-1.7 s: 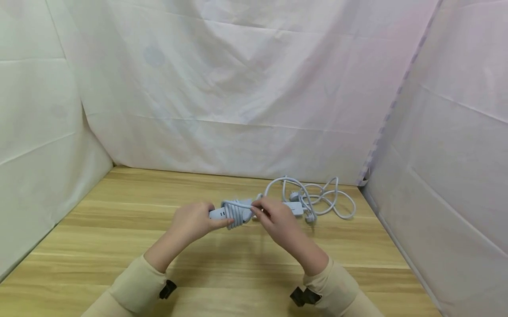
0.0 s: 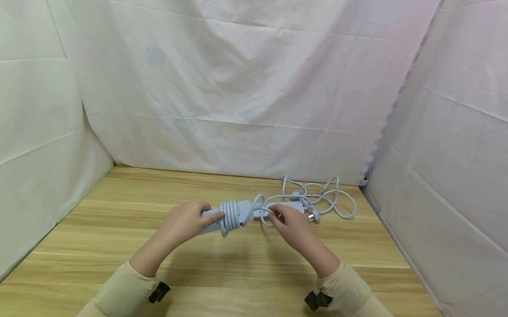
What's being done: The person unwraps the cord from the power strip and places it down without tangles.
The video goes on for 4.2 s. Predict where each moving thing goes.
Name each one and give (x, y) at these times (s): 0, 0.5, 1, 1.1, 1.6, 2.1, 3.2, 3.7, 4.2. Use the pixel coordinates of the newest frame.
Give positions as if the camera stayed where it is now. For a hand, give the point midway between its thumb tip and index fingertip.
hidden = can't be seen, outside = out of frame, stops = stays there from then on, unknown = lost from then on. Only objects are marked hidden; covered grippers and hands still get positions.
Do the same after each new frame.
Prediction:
white power strip with cord: (225, 217) (223, 216) (223, 213) (224, 213) (227, 210) (230, 205) (227, 208) (231, 213) (228, 220)
left hand: (216, 222) (215, 216) (217, 212) (218, 211) (222, 213) (227, 214) (226, 218) (225, 226) (222, 231)
right hand: (268, 216) (263, 217) (250, 226) (245, 228) (234, 234) (235, 230) (241, 219) (249, 207) (256, 200)

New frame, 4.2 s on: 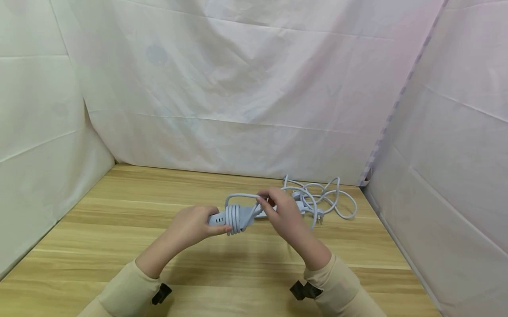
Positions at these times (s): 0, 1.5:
white power strip with cord: (229, 219) (220, 205)
left hand: (224, 230) (218, 213)

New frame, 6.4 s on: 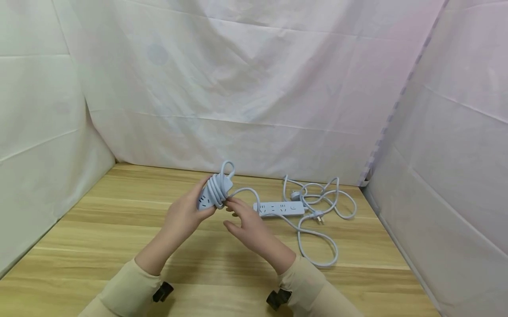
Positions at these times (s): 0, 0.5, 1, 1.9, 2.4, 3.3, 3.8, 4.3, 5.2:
left hand: (212, 192) (210, 195) (209, 206) (218, 204) (215, 200) (208, 190) (212, 189) (210, 192) (216, 205)
right hand: (222, 213) (221, 219) (229, 210) (251, 189) (257, 187) (241, 197) (225, 208) (221, 219) (232, 208)

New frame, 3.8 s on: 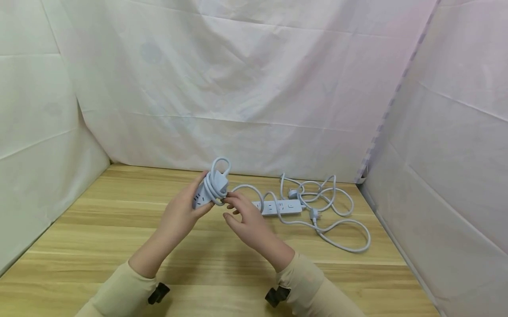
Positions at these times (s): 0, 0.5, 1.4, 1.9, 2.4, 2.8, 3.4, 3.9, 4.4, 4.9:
white power strip with cord: (206, 193) (205, 196) (211, 205) (214, 209) (214, 213) (211, 204) (202, 193) (199, 191) (203, 186) (207, 186)
left hand: (209, 189) (207, 192) (213, 205) (218, 208) (221, 210) (215, 202) (204, 192) (200, 186) (205, 180) (210, 180)
right hand: (222, 208) (219, 219) (229, 207) (241, 193) (249, 188) (252, 190) (251, 190) (245, 193) (223, 207) (228, 201)

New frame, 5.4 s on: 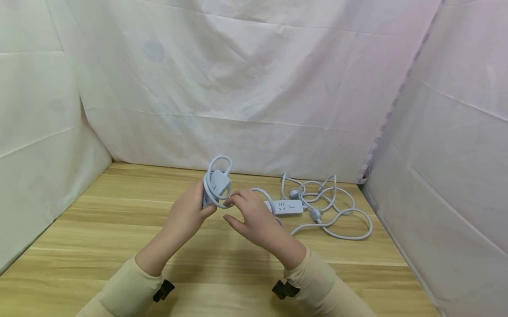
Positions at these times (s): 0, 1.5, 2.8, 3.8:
white power strip with cord: (212, 190) (217, 209) (205, 193) (223, 205)
left hand: (212, 195) (219, 218) (210, 199) (229, 212)
right hand: (225, 212) (259, 194) (254, 201) (239, 219)

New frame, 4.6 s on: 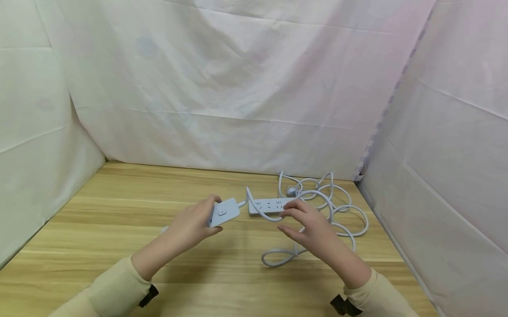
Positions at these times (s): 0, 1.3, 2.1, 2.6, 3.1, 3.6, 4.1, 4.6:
white power strip with cord: hidden (218, 234) (211, 236) (199, 233) (186, 226) (169, 224) (147, 216) (137, 216)

